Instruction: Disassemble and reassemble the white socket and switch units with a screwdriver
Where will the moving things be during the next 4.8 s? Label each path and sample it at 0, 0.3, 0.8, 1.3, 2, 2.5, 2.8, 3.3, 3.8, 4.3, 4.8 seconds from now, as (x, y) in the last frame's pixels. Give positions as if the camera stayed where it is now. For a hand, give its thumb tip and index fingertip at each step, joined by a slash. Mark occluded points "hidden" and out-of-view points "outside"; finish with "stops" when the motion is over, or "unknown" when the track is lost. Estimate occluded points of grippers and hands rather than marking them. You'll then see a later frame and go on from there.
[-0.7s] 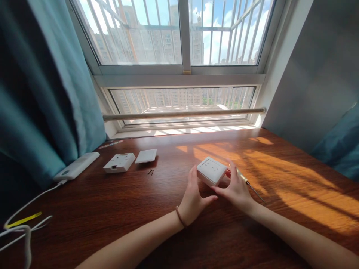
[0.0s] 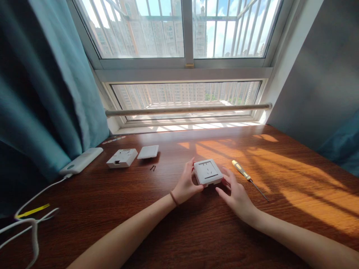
white square socket unit: (208, 173) (207, 174) (207, 175) (207, 176) (206, 177) (206, 178) stops
white socket cover frame: (208, 170) (207, 171) (207, 173) (207, 171) (219, 159) (223, 160) stops
left hand: (204, 186)/(196, 159) (203, 188)/(198, 159) (205, 189)/(199, 160) (204, 187)/(197, 159) (208, 188)/(197, 157) (207, 192)/(204, 165) (208, 194)/(205, 167) stops
right hand: (218, 188)/(222, 168) (219, 189)/(220, 169) (221, 187)/(220, 169) (222, 185)/(220, 170) (229, 173)/(224, 168) (230, 167)/(227, 165) (228, 168)/(224, 166) (227, 169)/(224, 166) (228, 168)/(226, 168) (232, 168)/(230, 159) (238, 165)/(245, 170)

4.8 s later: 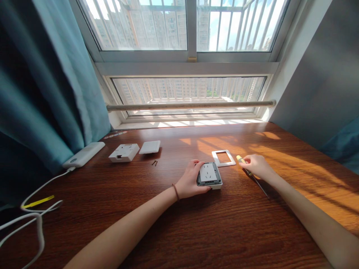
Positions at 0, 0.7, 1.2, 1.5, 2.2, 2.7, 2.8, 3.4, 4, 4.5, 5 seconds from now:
yellow and black screwdriver: (250, 173) (231, 148) (228, 151) (226, 153) (226, 153) (225, 149) (225, 149) (226, 152) stops
left hand: (210, 191)/(207, 164) (211, 190)/(215, 176) stops
right hand: (240, 162)/(246, 166) (230, 137)/(234, 138) (226, 144)/(230, 144) (227, 155)/(226, 144) (222, 153)/(229, 143) (227, 148)/(228, 135) (229, 147)/(228, 134) (226, 150)/(228, 138) (228, 148)/(227, 134) (227, 152)/(231, 139) (227, 150)/(228, 138)

